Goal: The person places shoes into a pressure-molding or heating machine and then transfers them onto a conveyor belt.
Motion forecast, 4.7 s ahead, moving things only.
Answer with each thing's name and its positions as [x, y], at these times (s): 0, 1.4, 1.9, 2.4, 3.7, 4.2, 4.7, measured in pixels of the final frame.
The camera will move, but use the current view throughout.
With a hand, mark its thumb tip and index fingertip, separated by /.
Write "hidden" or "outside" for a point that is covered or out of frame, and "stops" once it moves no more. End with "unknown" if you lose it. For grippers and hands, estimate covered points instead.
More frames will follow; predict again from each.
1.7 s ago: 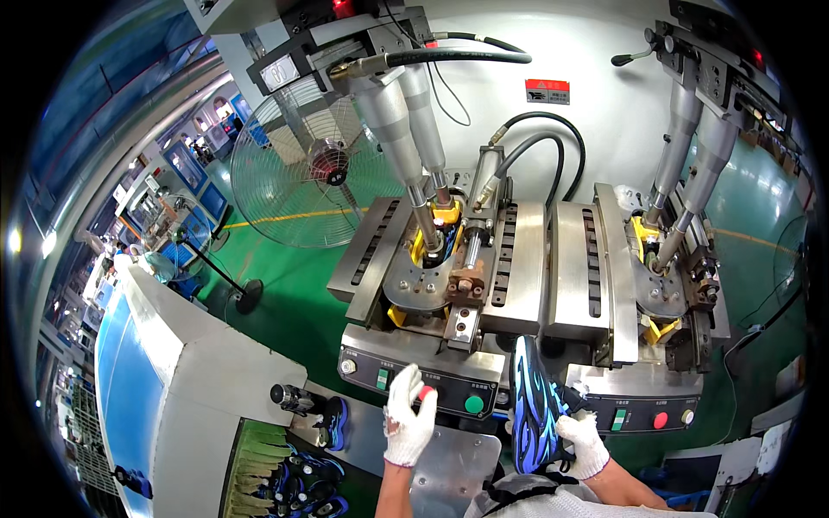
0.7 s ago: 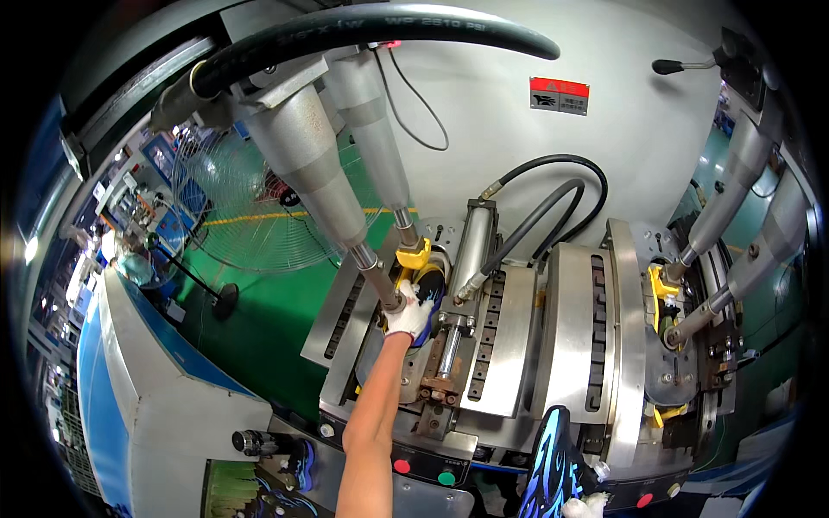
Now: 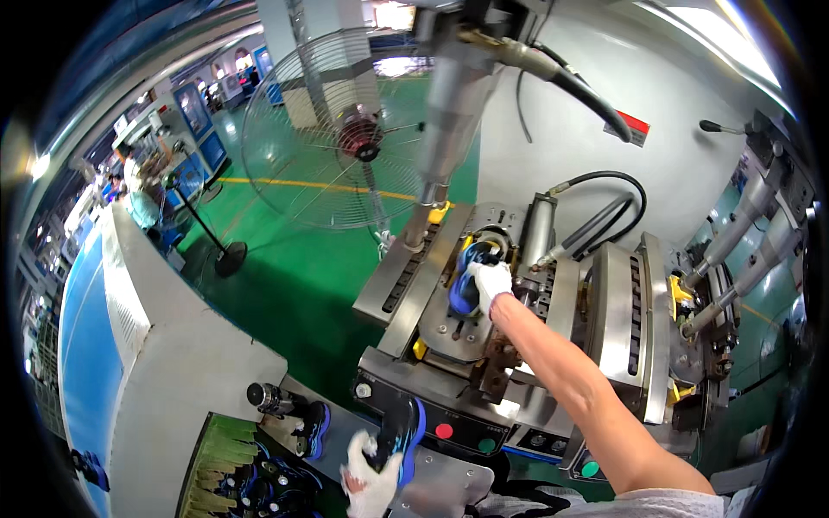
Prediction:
black and blue sneaker: [399, 438] outside outside outside outside outside [430, 501]
black and blue sneaker: hidden outside outside outside [647, 332] hidden hidden
black and blue sneaker: [681, 331] [681, 331] [681, 331] [681, 331] outside outside outside
left hand: [400, 461]/[363, 435] outside outside [608, 498]/[622, 459] outside outside/[420, 510] outside
right hand: [470, 265]/[471, 262] [530, 449]/[528, 435] outside outside [631, 332]/[634, 337] [559, 464]/[566, 434] outside/[447, 498]

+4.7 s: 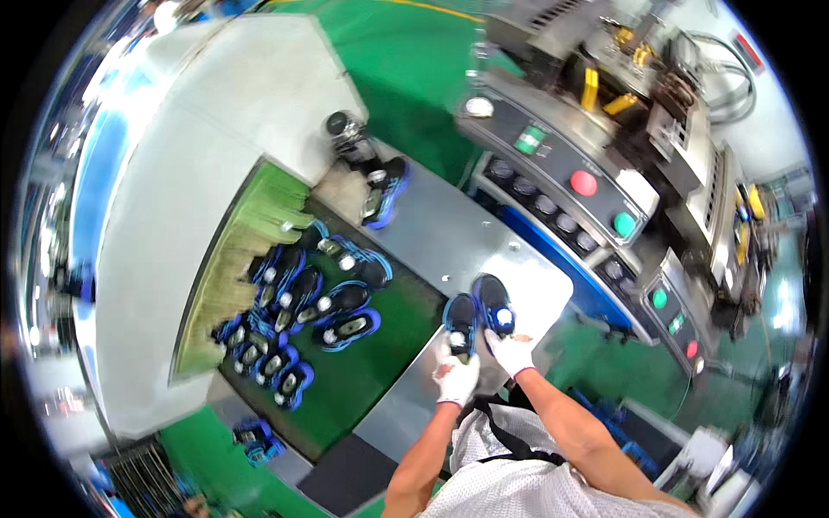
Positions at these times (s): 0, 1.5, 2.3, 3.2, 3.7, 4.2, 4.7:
black and blue sneaker: [347, 329] [347, 329] [379, 341] [693, 286] [679, 271] [675, 271] [684, 260]
left hand: [473, 358]/[447, 339] [589, 392]/[582, 382] [382, 335]/[377, 331] [578, 216]/[575, 180] [575, 232]/[569, 196] [580, 232]/[566, 194] [625, 124]/[599, 88]
right hand: [486, 333]/[510, 310] [650, 450]/[660, 444] [534, 369]/[543, 336] [707, 314]/[690, 285] [692, 303]/[679, 282] [687, 314]/[676, 287] [692, 297]/[689, 304]

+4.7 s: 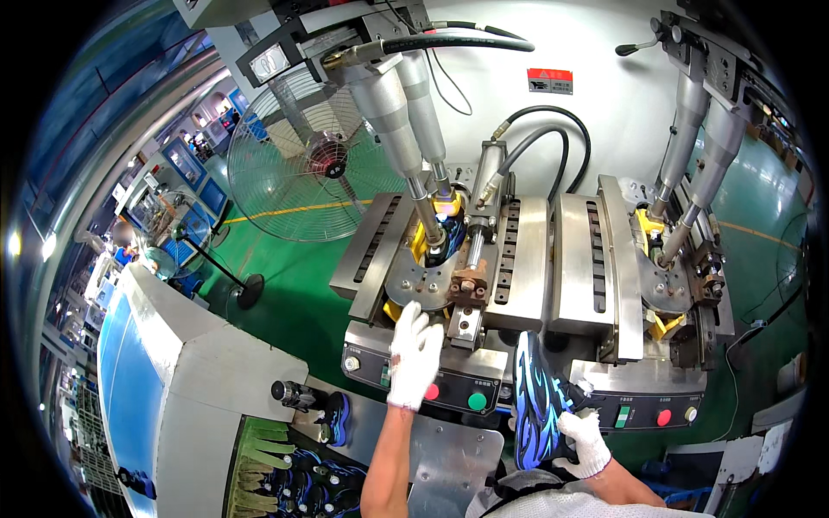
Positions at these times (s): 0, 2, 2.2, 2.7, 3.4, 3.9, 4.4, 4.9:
black and blue sneaker: [447, 237] [415, 498] [418, 517] [432, 493] stops
black and blue sneaker: [657, 251] [657, 251] [657, 251] [657, 251] [657, 251] [657, 251] [623, 276] [563, 429]
black and blue sneaker: [541, 401] [488, 219] [433, 272] hidden hidden hidden hidden hidden
black and blue sneaker: outside outside outside outside outside [680, 452] [694, 431] [634, 273]
left hand: [435, 330]/[411, 306] [442, 508]/[418, 513] [447, 510]/[426, 514] outside outside [635, 363]/[624, 328] [623, 273]/[607, 266] [542, 454]/[526, 424]
right hand: [554, 433]/[561, 434] [466, 229]/[467, 228] [441, 287]/[444, 255] [493, 417]/[499, 378] outside [667, 472]/[660, 457] [677, 465]/[679, 450] [624, 269]/[628, 273]

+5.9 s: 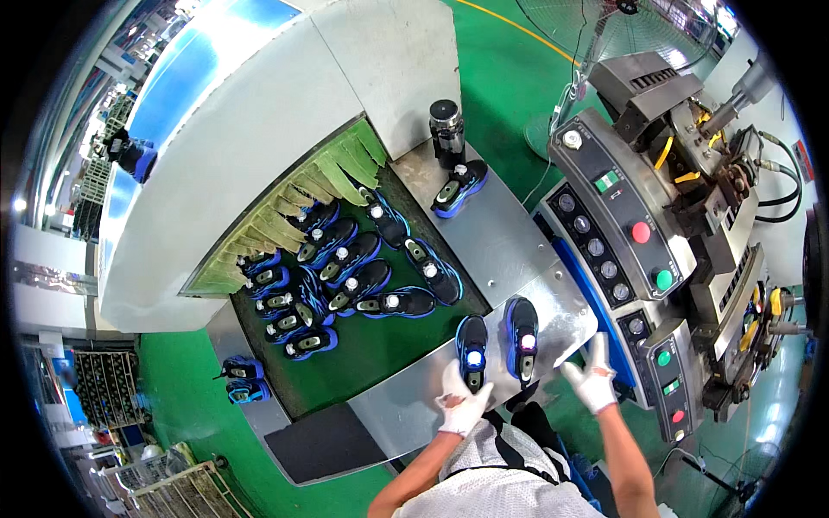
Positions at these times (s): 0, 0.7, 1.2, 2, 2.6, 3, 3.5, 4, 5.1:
black and blue sneaker: [522, 341] [612, 458] outside hidden hidden hidden hidden hidden hidden
black and blue sneaker: [471, 352] [614, 424] outside hidden hidden hidden hidden hidden hidden
black and blue sneaker: [359, 286] [359, 286] [359, 286] [359, 286] [359, 286] hidden hidden hidden [369, 338]
left hand: [489, 385]/[459, 360] [584, 446]/[598, 415] outside [417, 339]/[405, 324] [272, 200]/[266, 191] [300, 195]/[294, 190] [306, 190]/[300, 185] [310, 185]/[303, 180] [368, 331]/[364, 340]
right hand: [563, 368]/[593, 333] [594, 463]/[598, 463] outside [607, 444]/[628, 426] [429, 281]/[427, 245] [437, 272]/[436, 243] [444, 273]/[447, 242] [445, 274]/[448, 243] [392, 289]/[400, 292]

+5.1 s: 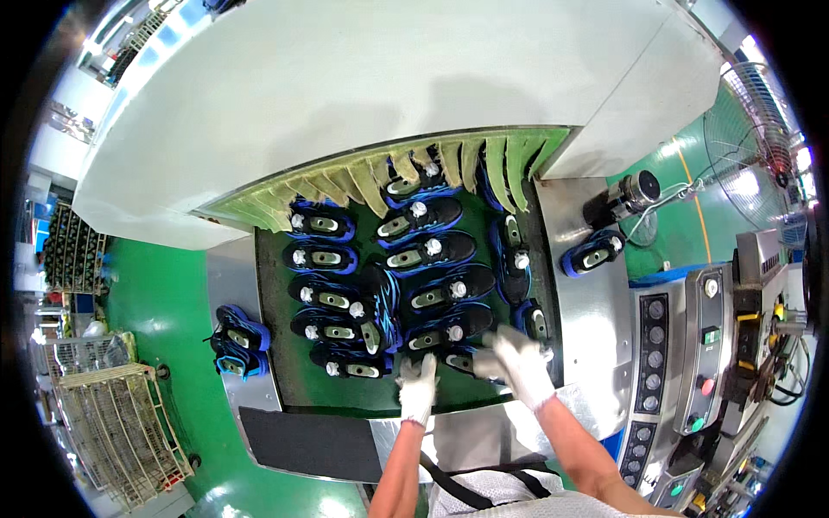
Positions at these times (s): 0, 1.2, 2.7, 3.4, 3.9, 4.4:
black and blue sneaker: [474, 361] [474, 361] [483, 368] [623, 484] [729, 488] [730, 462]
left hand: [430, 357]/[411, 357] [387, 155]/[395, 148] [480, 390]/[496, 364] [639, 492]/[647, 422] [753, 338]/[762, 311] [763, 321]/[768, 290]
right hand: [500, 339]/[494, 336] [457, 130]/[462, 125] [512, 334]/[520, 308] [604, 471]/[582, 453] [706, 505]/[710, 471] [710, 469]/[704, 457]

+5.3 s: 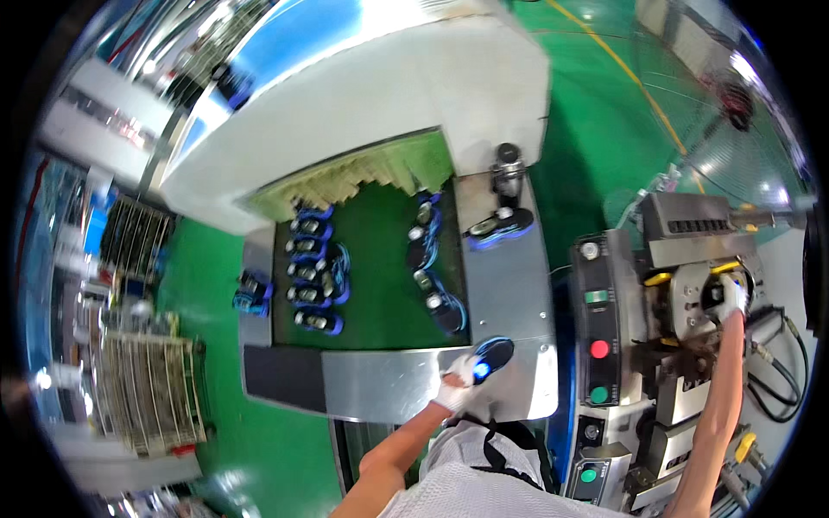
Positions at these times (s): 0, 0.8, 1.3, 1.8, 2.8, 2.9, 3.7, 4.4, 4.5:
black and blue sneaker: [483, 361] [503, 375] [503, 375] [503, 375] [503, 375] [503, 375] [520, 379] outside outside
black and blue sneaker: [707, 486] [707, 486] [707, 486] [701, 470] [492, 359] [491, 356] [492, 357] outside outside
black and blue sneaker: [723, 293] [736, 320] [747, 346] hidden hidden hidden hidden hidden hidden
black and blue sneaker: [319, 321] [321, 332] [524, 429] outside [694, 473] [692, 478] hidden hidden hidden
left hand: [486, 384]/[477, 359] [316, 325]/[312, 323] [518, 473]/[542, 467] [692, 488]/[707, 459] [492, 388]/[485, 357] [492, 388]/[486, 358] [484, 386]/[479, 356] outside outside
right hand: [718, 274]/[716, 273] [512, 402]/[543, 383] [496, 460]/[532, 446] outside [699, 469]/[696, 476] [698, 467]/[695, 474] [491, 390]/[505, 394] outside outside

